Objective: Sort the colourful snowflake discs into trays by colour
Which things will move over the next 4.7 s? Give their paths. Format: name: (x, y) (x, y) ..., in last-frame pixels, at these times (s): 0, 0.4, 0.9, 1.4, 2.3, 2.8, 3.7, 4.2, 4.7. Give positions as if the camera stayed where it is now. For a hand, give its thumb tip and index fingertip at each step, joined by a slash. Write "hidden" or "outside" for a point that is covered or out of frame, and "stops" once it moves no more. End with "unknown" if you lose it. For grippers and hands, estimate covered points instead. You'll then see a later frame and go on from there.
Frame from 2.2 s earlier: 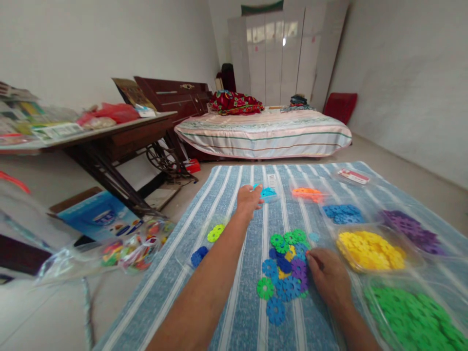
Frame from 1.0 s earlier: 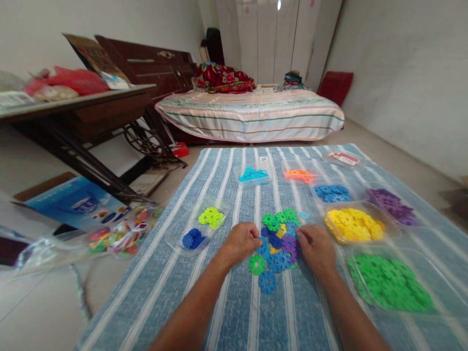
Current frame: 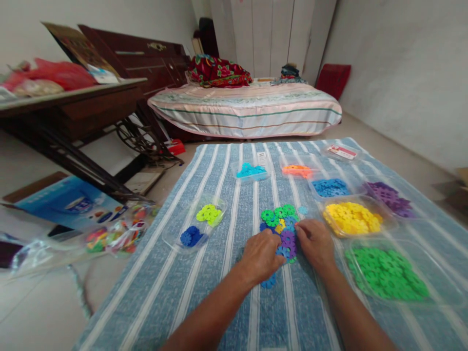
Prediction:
left hand: (282, 258)/(279, 254) (282, 252)/(276, 251) (306, 205)/(304, 207) (269, 260)/(273, 252) (307, 207)/(306, 205) (264, 283)/(266, 274) (296, 218)/(293, 219) (252, 266)/(251, 264) (322, 235)/(324, 237)

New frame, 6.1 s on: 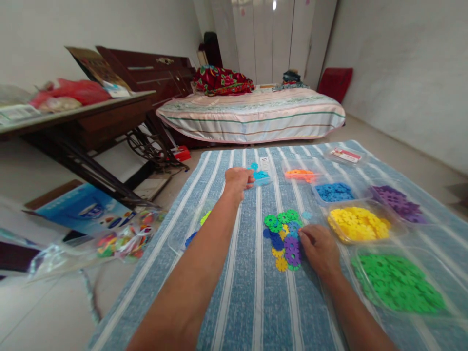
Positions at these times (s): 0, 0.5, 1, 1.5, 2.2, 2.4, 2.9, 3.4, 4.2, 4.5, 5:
dark blue snowflake disc: (277, 242) (278, 239) (278, 237) (216, 229) hidden hidden hidden hidden hidden hidden hidden
left hand: (255, 174)/(252, 174) (280, 245)/(273, 245) (277, 244)/(274, 245) (219, 229)/(219, 229) (235, 243)/(233, 244) (269, 255)/(267, 253) (275, 256)/(273, 256) (280, 272)/(279, 272) (271, 227)/(272, 230) (267, 238)/(264, 232) (266, 243)/(268, 240)

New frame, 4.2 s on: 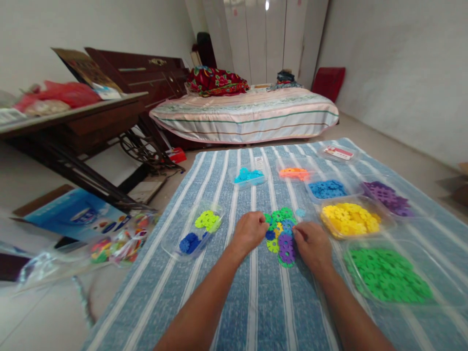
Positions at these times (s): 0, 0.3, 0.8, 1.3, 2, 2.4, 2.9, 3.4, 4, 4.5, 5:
dark blue snowflake disc: (261, 232) (261, 231) (263, 234) (198, 235) hidden hidden hidden hidden hidden hidden hidden
turquoise snowflake disc: hidden hidden hidden hidden hidden hidden hidden (266, 222) (267, 222) (258, 215) hidden
left hand: (265, 226)/(266, 228) (261, 237)/(259, 231) (261, 242)/(263, 238) (194, 229)/(196, 235) (265, 221)/(262, 219) (265, 225)/(263, 225) (263, 223)/(257, 223) (316, 235)/(317, 234) (264, 229)/(268, 225) (259, 212)/(255, 212) (267, 214)/(264, 210)

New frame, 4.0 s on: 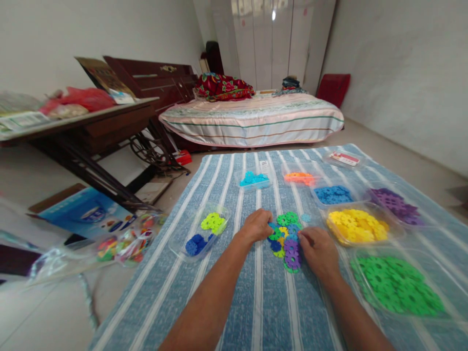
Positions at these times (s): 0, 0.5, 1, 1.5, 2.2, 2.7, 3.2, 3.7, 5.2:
turquoise snowflake disc: (273, 225) (264, 218) hidden hidden hidden hidden hidden hidden hidden
dark blue snowflake disc: (276, 246) (276, 246) (276, 246) (276, 246) (274, 241) (273, 239) (235, 235) (197, 244) hidden
left hand: (269, 232)/(273, 228) (264, 215)/(260, 215) (273, 218)/(270, 214) (273, 245)/(270, 236) (295, 235)/(297, 235) (271, 246)/(271, 240) (235, 236)/(234, 240) (196, 236)/(197, 239) (222, 231)/(224, 236)

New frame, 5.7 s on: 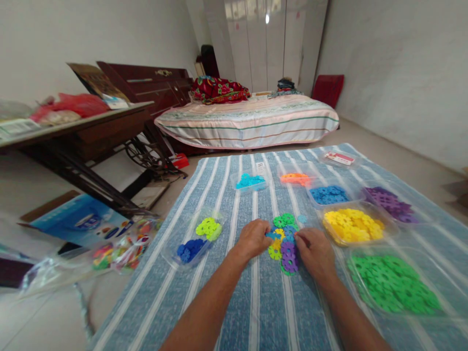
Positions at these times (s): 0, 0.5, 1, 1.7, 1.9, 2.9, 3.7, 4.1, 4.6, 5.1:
turquoise snowflake disc: (271, 235) (251, 174) hidden hidden hidden hidden hidden hidden hidden hidden
turquoise snowflake disc: hidden hidden hidden (277, 237) (277, 237) (277, 237) (277, 234) (258, 236) (229, 238) (235, 211)
left hand: (269, 241)/(269, 238) (251, 180)/(248, 177) (265, 238)/(270, 235) (190, 239)/(192, 243) (193, 234)/(195, 238) (270, 241)/(268, 243) (274, 238)/(275, 234) (272, 241)/(273, 240) (228, 236)/(227, 240) (234, 208)/(234, 208)

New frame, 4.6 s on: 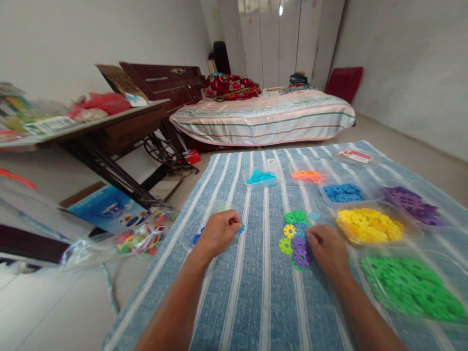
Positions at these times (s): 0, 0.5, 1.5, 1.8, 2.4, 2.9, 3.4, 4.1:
turquoise snowflake disc: (242, 228) (247, 204) hidden hidden hidden hidden hidden hidden
pale blue snowflake disc: (314, 215) (314, 215) (276, 214) (263, 213) (239, 208) hidden hidden hidden
yellow snowflake disc: (290, 231) (290, 231) (290, 231) (290, 231) (290, 231) (290, 231) (290, 231) (275, 230)
left hand: (241, 226)/(240, 230) (246, 201)/(246, 201) (308, 216)/(312, 214) (261, 210)/(264, 214) (240, 203)/(241, 203) (280, 215)/(282, 214) (289, 236)/(287, 230) (285, 219)/(281, 220)

